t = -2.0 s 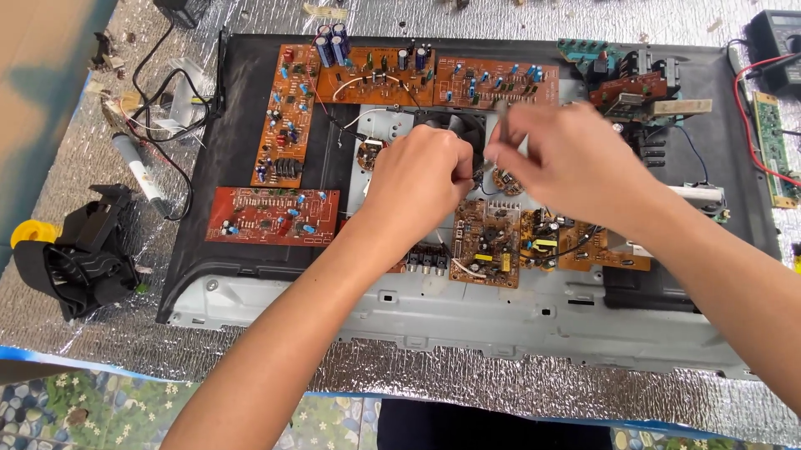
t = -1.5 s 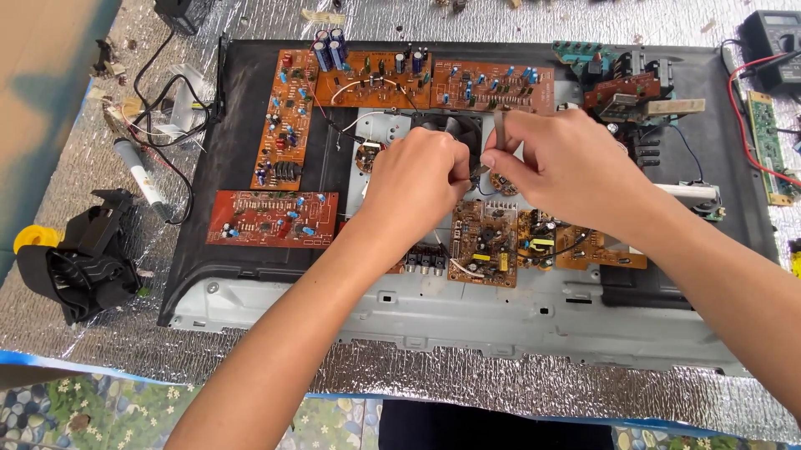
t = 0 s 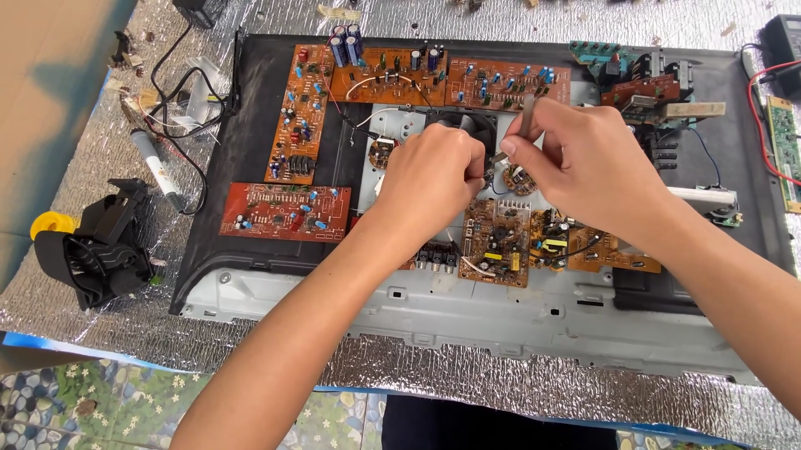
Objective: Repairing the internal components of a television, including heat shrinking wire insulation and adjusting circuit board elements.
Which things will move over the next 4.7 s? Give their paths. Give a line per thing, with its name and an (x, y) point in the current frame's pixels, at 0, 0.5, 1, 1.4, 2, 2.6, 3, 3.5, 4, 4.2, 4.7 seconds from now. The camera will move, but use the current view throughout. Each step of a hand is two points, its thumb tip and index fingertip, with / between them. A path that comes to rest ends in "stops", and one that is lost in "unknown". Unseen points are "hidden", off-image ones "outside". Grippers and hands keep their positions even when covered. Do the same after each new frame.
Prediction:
flat metal tweezers: (526, 121) (524, 126) (514, 136) (517, 137) (516, 139) (523, 131) (519, 134) (514, 144) (518, 134) (521, 135) (635, 104)
right hand: (514, 148)/(521, 145) (519, 152)/(522, 149) (512, 163)/(515, 160) (514, 165)/(518, 160) (515, 165)/(523, 163) (515, 157)/(518, 153) (511, 161)/(518, 158) (510, 170)/(514, 168) (511, 161)/(516, 160) (516, 160)/(520, 158) (609, 128)/(613, 128)

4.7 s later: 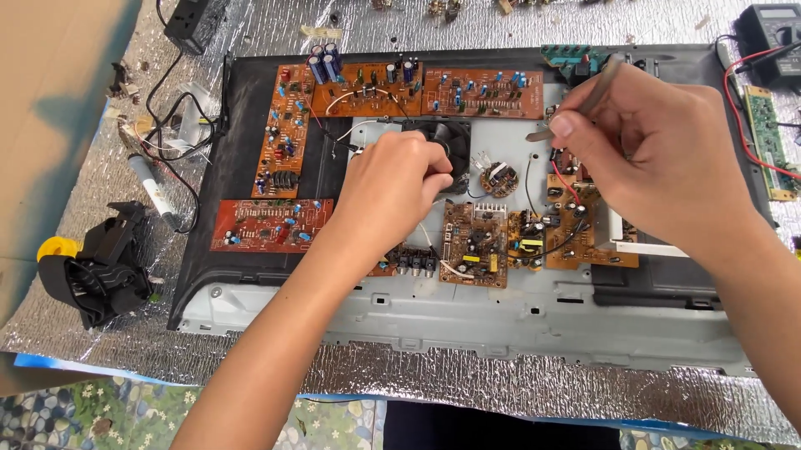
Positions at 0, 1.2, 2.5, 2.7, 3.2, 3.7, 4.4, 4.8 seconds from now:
flat metal tweezers: (586, 103) (593, 119) (472, 134) (473, 128) (482, 134) (483, 147) (489, 142) (489, 140)
left hand: (439, 179)/(440, 177) (452, 195)/(459, 180) (410, 267)/(410, 251) outside (485, 424)/(482, 424) (476, 392)/(476, 386) stops
right hand: (565, 127)/(568, 126) (568, 141)/(575, 141) (467, 159)/(488, 164) (467, 158)/(482, 161) (460, 163)/(487, 159) (478, 158)/(473, 138) (488, 157)/(483, 130) (496, 149)/(494, 130)

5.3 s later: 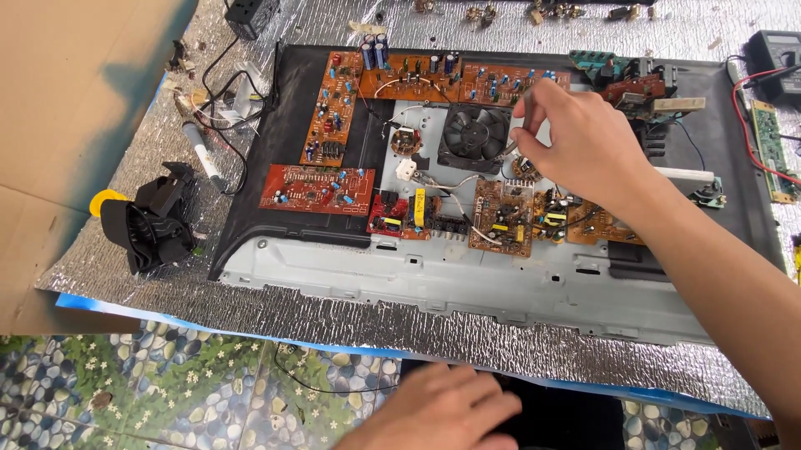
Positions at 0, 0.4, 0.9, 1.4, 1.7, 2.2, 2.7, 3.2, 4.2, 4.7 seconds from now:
flat metal tweezers: (526, 119) (519, 118) (517, 119) (514, 120) (513, 122) (520, 120) (519, 124) (519, 113) (682, 110) (726, 238)
left hand: (514, 441)/(512, 404) (444, 145)/(466, 110) (450, 175)/(474, 88) (456, 179)/(469, 115) (458, 176)/(457, 129) (457, 177)/(459, 128) (456, 176)/(456, 131) (454, 174)/(454, 132) (456, 177)/(468, 113) (460, 175)/(475, 91)
right hand: (523, 133)/(528, 119) (519, 137)/(521, 121) (519, 139)/(520, 123) (515, 135)/(516, 125) (515, 137)/(519, 130) (521, 134)/(522, 126) (523, 140)/(522, 135) (516, 129)/(518, 121) (653, 122)/(672, 101) unknown

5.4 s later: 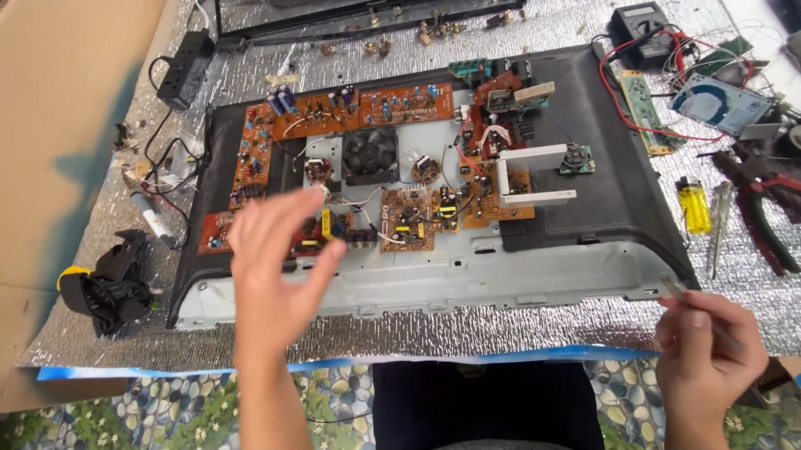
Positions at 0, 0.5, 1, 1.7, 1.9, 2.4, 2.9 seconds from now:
flat metal tweezers: (682, 297) (679, 272) (678, 293) (677, 286) stops
left hand: (345, 240)/(324, 195) (338, 213)/(352, 197) (371, 187)/(366, 187) (374, 186)/(374, 186) (372, 188)/(380, 186) (361, 170)/(362, 184) (376, 176)/(372, 186)
right hand: (696, 310)/(699, 299) (691, 299)/(684, 284) (691, 308)/(685, 293) (695, 316)/(686, 303) stops

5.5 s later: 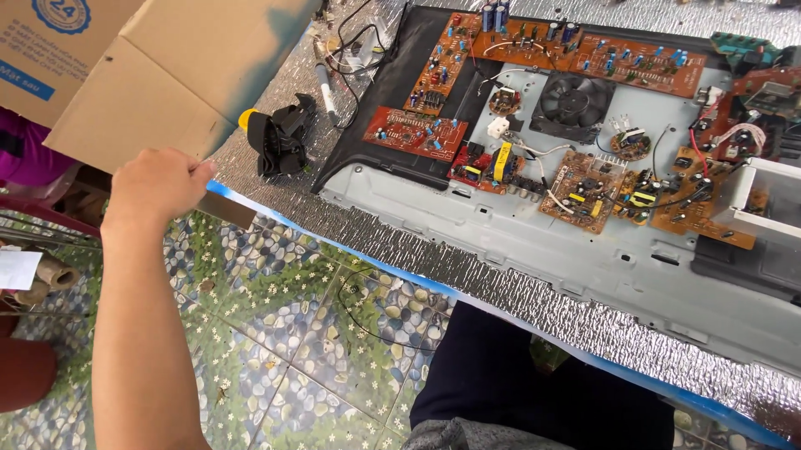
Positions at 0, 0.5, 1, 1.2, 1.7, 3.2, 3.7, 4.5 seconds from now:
flat metal tweezers: hidden hidden hidden hidden (658, 426) (615, 431) stops
left hand: (206, 171)/(191, 188) (188, 185)/(168, 129) (560, 382)/(570, 345) outside outside/(678, 443) outside/(613, 433) outside/(614, 430) (578, 411)/(580, 421)

